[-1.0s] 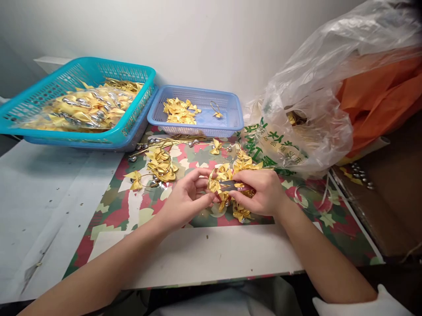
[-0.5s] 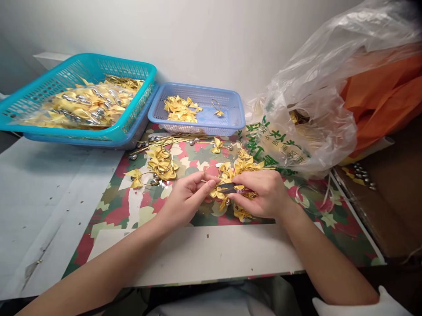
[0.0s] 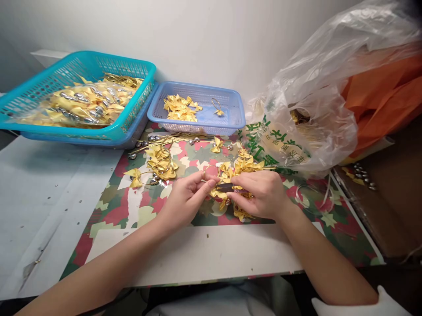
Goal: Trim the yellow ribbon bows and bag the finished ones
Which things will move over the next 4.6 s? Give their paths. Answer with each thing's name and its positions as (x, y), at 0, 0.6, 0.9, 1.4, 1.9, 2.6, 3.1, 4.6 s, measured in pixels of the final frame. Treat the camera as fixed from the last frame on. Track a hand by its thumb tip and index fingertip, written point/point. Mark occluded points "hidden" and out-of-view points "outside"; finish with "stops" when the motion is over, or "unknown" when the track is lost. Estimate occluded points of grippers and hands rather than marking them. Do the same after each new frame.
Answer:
small black thread snips: (228, 188) (226, 188) (226, 188) (244, 171) (227, 143) (244, 182) (242, 179) hidden
yellow ribbon bow with cord: (215, 190) (215, 190) (215, 191) (195, 167) (129, 154) (142, 148) stops
yellow ribbon bow with cord: (217, 145) (217, 145) (217, 145) (217, 145) (218, 144) (215, 172) (221, 174) (223, 180)
left hand: (216, 181)/(217, 188) (217, 180)/(217, 188) (216, 180)/(217, 188) (198, 173)/(198, 169) (152, 151)/(135, 160) (219, 177)/(210, 173) (217, 180)/(211, 178) (223, 184)/(220, 183)
right hand: (228, 192)/(232, 188) (226, 192)/(232, 190) (226, 192)/(233, 192) (237, 177)/(245, 176) (229, 148)/(227, 146) (227, 179)/(237, 189) (236, 185)/(243, 181) (229, 182)/(242, 195)

